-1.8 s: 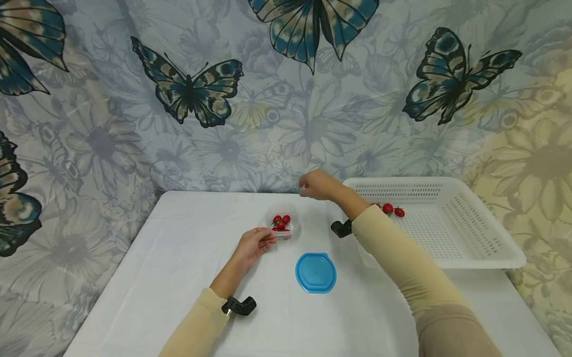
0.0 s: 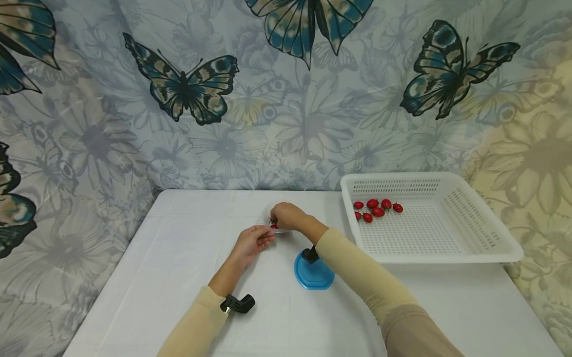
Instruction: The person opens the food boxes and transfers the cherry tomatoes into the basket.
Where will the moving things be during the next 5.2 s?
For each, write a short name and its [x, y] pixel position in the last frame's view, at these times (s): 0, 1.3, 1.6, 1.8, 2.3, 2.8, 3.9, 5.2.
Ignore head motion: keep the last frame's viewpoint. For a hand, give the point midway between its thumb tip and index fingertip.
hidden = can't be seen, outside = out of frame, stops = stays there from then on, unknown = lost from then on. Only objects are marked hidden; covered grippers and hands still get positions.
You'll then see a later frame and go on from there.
red cherry tomato: [278, 224] [279, 215] [282, 210] [284, 206] [293, 189] [301, 183] [351, 169] [397, 213]
right hand: [283, 224] [286, 219] [289, 214] [291, 210] [297, 195] [307, 189] [359, 173] [405, 210]

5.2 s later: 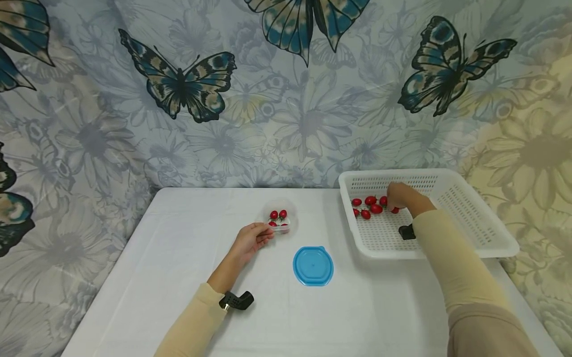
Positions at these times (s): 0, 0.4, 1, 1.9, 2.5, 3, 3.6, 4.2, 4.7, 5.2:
right hand: [403, 207] [400, 212] [401, 204] [351, 180] [312, 189] [293, 201] [280, 213] [281, 219] stops

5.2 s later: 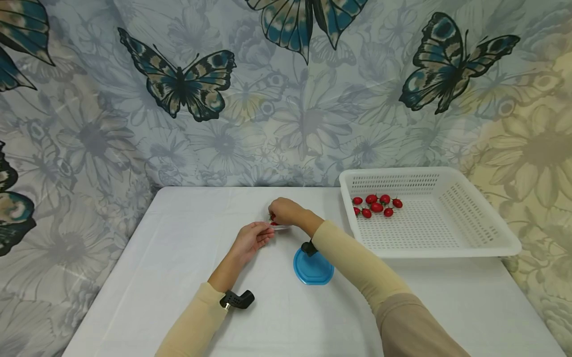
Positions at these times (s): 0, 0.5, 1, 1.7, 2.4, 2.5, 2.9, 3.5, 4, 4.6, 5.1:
red cherry tomato: [273, 214] [276, 202] [296, 182] [352, 161] [387, 179] [389, 183] [400, 194] [403, 197] stops
right hand: [282, 220] [282, 206] [303, 188] [360, 165] [395, 182] [399, 185] [410, 193] [414, 198] [413, 193] [392, 182] [356, 176]

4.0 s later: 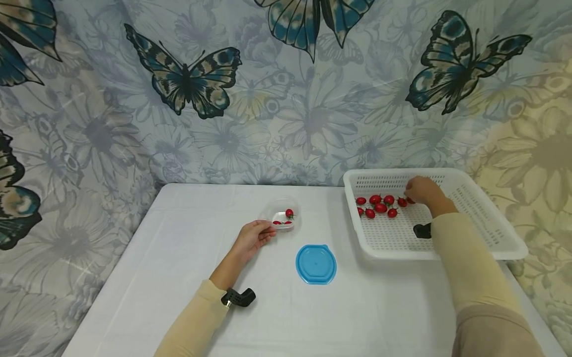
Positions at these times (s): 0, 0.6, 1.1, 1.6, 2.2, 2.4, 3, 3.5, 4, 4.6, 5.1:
red cherry tomato: [276, 223] [276, 223] [276, 223] [276, 223] [276, 223] [276, 223] [276, 223] [275, 217] [276, 211] [278, 202] [290, 185]
right hand: [418, 194] [397, 182] [361, 176] [328, 181] [293, 205] [288, 209] [282, 222] [282, 222] [281, 218] [282, 207] [295, 191]

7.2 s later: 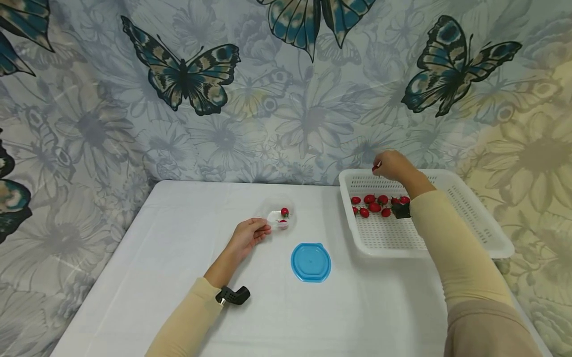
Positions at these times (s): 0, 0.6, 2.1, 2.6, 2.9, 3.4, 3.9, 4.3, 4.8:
red cherry tomato: [377, 166] [401, 183] [406, 207] stops
right hand: [384, 171] [408, 188] [414, 207] [416, 200] [402, 189] [371, 181] [335, 179] [312, 187] [294, 196]

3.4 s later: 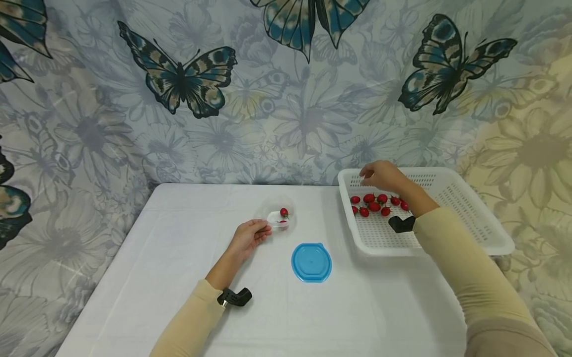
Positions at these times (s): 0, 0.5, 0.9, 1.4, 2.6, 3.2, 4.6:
red cherry tomato: [283, 211] [283, 211] [283, 211] [283, 211] hidden hidden [298, 180]
right hand: [369, 180] [334, 178] [311, 187] [293, 196] [283, 211] [282, 215] [304, 186]

